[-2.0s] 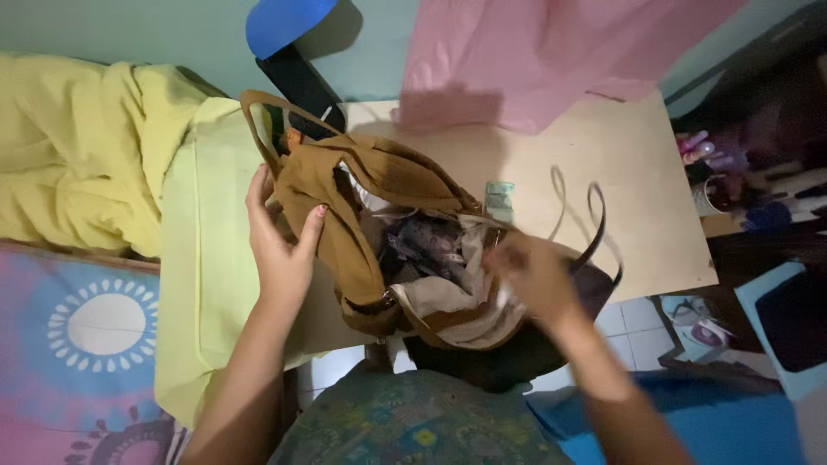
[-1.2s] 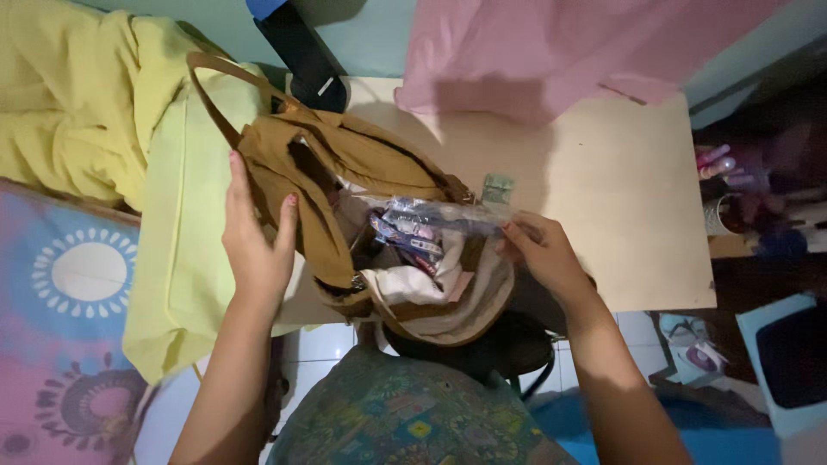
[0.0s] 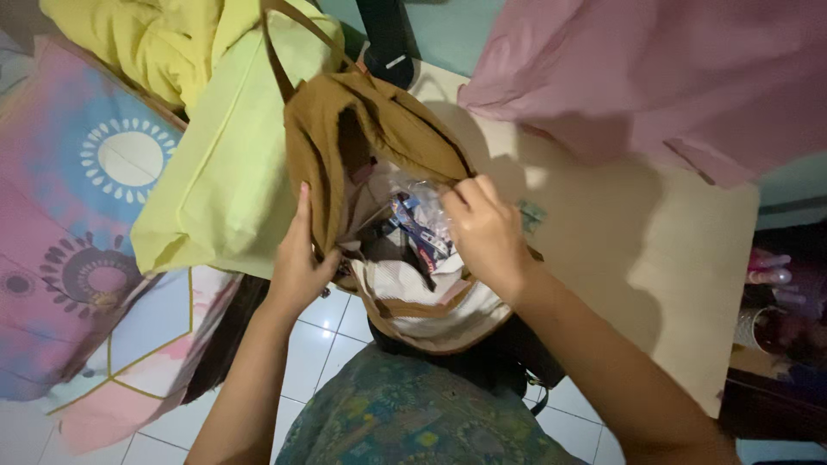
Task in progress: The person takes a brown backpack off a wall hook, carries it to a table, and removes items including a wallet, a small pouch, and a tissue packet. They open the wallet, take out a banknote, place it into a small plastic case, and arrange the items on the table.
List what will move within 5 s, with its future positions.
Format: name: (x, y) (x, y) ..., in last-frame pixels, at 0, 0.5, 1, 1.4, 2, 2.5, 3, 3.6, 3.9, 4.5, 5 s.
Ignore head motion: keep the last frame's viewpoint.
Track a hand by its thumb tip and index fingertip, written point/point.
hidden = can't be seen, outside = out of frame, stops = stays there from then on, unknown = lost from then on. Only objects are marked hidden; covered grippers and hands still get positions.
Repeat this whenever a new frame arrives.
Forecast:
brown backpack: (388, 207) (395, 203) (397, 205) (391, 202) (401, 209) (395, 211) (412, 217) (407, 208) (398, 209) (398, 217) (407, 214)
card holder with blue lanyard: (417, 232) (417, 232) (423, 231) (429, 230) (598, 248) (580, 269) stops
clear pouch with bear print: (430, 213) (424, 209) (435, 221) (435, 221) (435, 221) (435, 221) (434, 230) (494, 217) (676, 183) (630, 239) (630, 239)
left hand: (335, 252)/(299, 182) (342, 260)/(317, 187) (342, 255)/(315, 180) (341, 253)/(307, 179) (360, 251)/(333, 215) (419, 317)/(422, 273) (407, 313)/(415, 296) (409, 308)/(416, 293) (423, 306)/(421, 290) (433, 328)/(464, 297) (433, 331)/(469, 300)
right hand: (456, 217)/(445, 199) (434, 209)/(430, 189) (393, 237)/(397, 213) (453, 240)/(456, 223) (615, 242)/(615, 240) (539, 222)/(551, 213) (434, 256)/(461, 234) (577, 189)/(567, 183) (749, 202)/(732, 200) (657, 240)/(665, 232) (430, 257)/(417, 217)

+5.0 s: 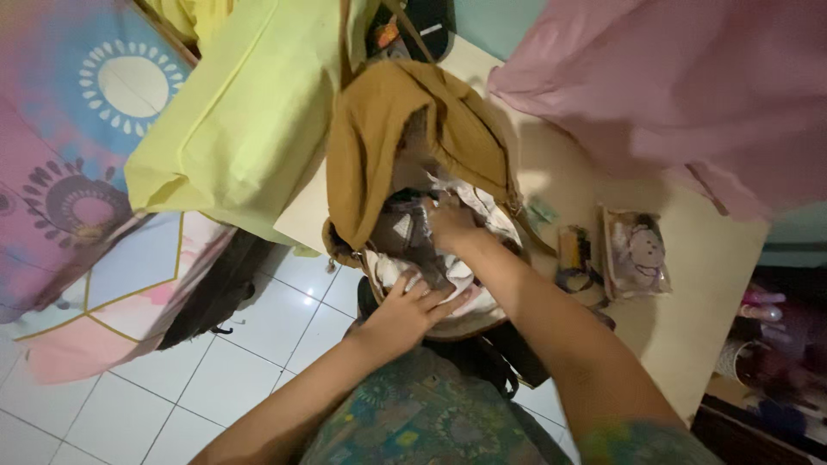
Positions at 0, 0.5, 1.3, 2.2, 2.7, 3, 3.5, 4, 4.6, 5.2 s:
purple mini fan with white cord: hidden hidden (554, 238) (580, 200) (569, 194) stops
beige woven wallet: hidden hidden (414, 219) (414, 219) (414, 219) (414, 219) hidden hidden (513, 256) (581, 245)
white tissue packet: hidden hidden hidden hidden hidden hidden hidden hidden (474, 272) (404, 225)
left hand: (427, 316)/(469, 291) (420, 319)/(455, 293) (454, 278)/(457, 268) (451, 291)/(451, 276) (407, 320)/(435, 265) (389, 299)/(413, 277) (390, 305)/(413, 282) (393, 302)/(416, 284) (457, 274)/(467, 263) (411, 241)/(392, 210)
right hand: (433, 241)/(426, 198) (427, 226)/(427, 220) (715, 256)/(700, 241) (669, 193)/(662, 183) (583, 228)/(600, 216) (471, 229)/(471, 213) (383, 213)/(376, 200) (429, 243)/(417, 233) (500, 308)/(479, 289) (565, 260)/(590, 244)

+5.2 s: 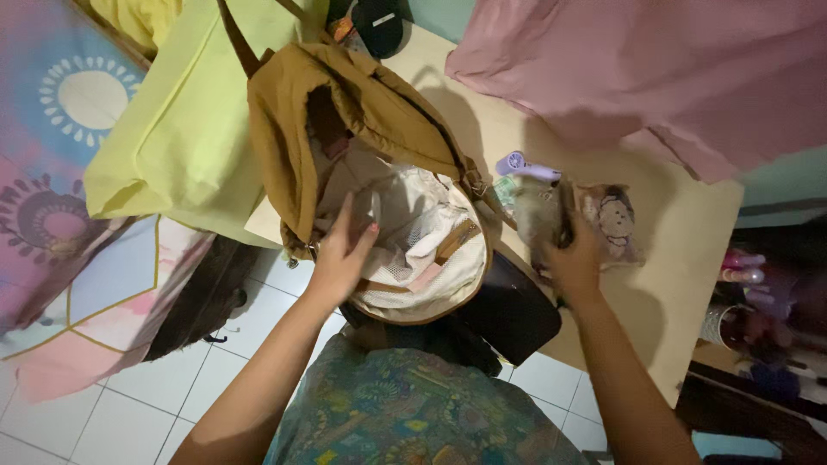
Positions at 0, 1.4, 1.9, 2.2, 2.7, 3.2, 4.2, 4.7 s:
brown backpack: (364, 181) (364, 146) (370, 152) (384, 166) (389, 179) (383, 166) (363, 155) (355, 159)
left hand: (374, 228)/(354, 200) (327, 200)/(332, 191) (331, 197)/(336, 192) (349, 203)/(352, 191) (354, 217)/(356, 202) (347, 206)/(344, 194) (328, 204)/(326, 196) (311, 215)/(305, 213)
right hand: (533, 236)/(557, 218) (414, 272)/(415, 260) (357, 284)/(369, 259) (367, 310)/(379, 270) (353, 312)/(358, 272) (360, 292)/(368, 268) (479, 257)/(479, 251) (449, 253)/(441, 228)

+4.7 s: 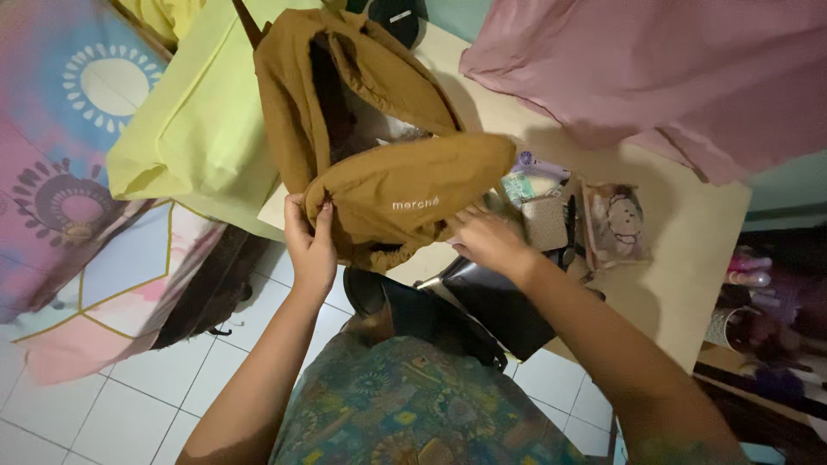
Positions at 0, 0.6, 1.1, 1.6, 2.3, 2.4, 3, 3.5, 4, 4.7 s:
brown backpack: (372, 149) (372, 152) (395, 162) (437, 120) (422, 123) (412, 122) (376, 128) (371, 143) (368, 149) (364, 163)
small yellow item: (500, 230) (513, 214) stops
small clear bottle with white cap: hidden hidden hidden hidden hidden hidden (482, 198) (524, 207) hidden hidden
left hand: (326, 203)/(320, 201) (325, 209)/(317, 205) (336, 205)/(322, 192) (360, 231)/(307, 169) (327, 198)/(321, 190) (321, 197)/(316, 189) (299, 214)/(291, 207) (309, 239)/(284, 258) (424, 242)/(423, 227) (384, 228)/(392, 178)
right hand: (458, 247)/(451, 222) (409, 254)/(398, 226) (415, 242)/(409, 210) (436, 239)/(435, 205) (445, 235)/(442, 208) (442, 225)/(440, 198) (488, 190)/(489, 182) (514, 207)/(528, 202) (422, 265)/(428, 245) (406, 284)/(413, 259)

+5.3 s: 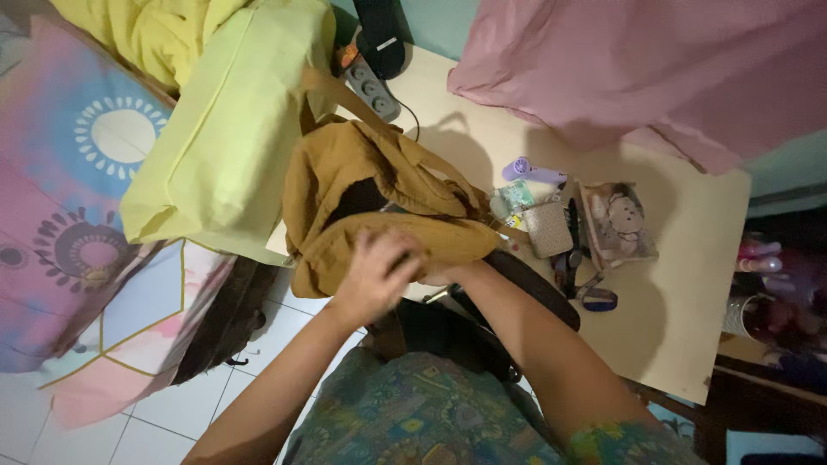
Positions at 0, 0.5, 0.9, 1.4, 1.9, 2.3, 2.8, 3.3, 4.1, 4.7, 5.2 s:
brown backpack: (381, 207) (379, 203) (381, 200) (381, 195) (380, 193) (382, 195) (367, 191) (352, 193) (357, 195) (358, 203) (374, 200)
small pink cosmetic container: hidden hidden hidden (435, 257) (435, 257) (439, 287) (550, 253) (560, 244) (517, 248) stops
left hand: (408, 276)/(421, 256) (403, 293)/(416, 248) (405, 276)/(416, 234) (385, 266)/(413, 237) (382, 264)/(411, 234) (385, 264)/(412, 231) (401, 273)/(407, 232) (409, 275)/(401, 259) (411, 262)/(403, 250) (416, 271)/(413, 263) (467, 268)/(497, 244)
right hand: (408, 281)/(402, 257) (415, 296)/(414, 267) (412, 291)/(416, 274) (419, 279)/(415, 264) (416, 273)/(413, 254) (435, 283)/(421, 268) (535, 246)/(539, 231) (540, 244)/(546, 226) (523, 233)/(535, 223) (413, 289)/(412, 274) (433, 298)/(419, 273)

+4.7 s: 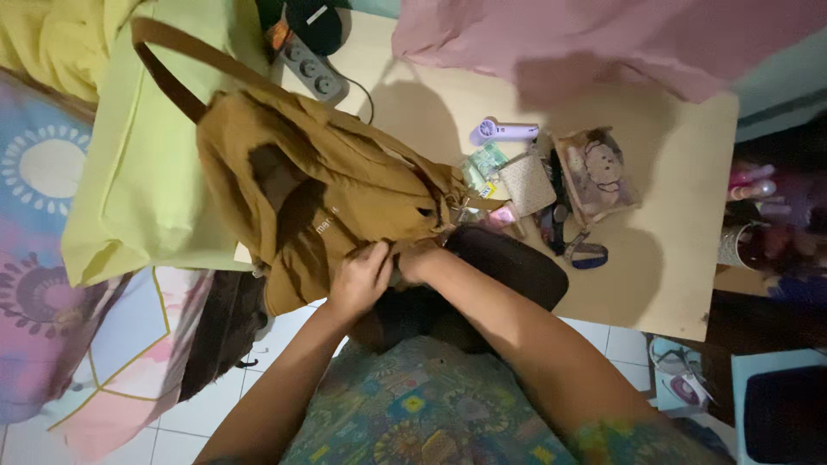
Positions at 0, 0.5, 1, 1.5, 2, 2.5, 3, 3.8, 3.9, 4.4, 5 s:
brown backpack: (317, 200) (322, 200) (317, 197) (315, 201) (327, 199) (336, 164) (358, 179) (365, 182) (368, 189) (357, 184) (348, 211)
left hand: (390, 260)/(386, 252) (434, 255)/(461, 226) (404, 237)/(400, 225) (390, 255)/(392, 231) (222, 250)/(205, 240) (299, 262)/(285, 253) (285, 281)/(277, 265) (316, 292)/(329, 268) (323, 286)/(334, 258) (326, 301)/(328, 254) (390, 233)/(364, 194)
right hand: (395, 275)/(394, 259) (414, 283)/(396, 261) (451, 208)/(464, 207) (456, 211)/(468, 217) (465, 203)/(468, 209) (317, 282)/(297, 249) (349, 286)/(325, 241) (343, 282)/(331, 263) (346, 287)/(335, 265) (387, 297)/(373, 269) (370, 340)/(353, 324)

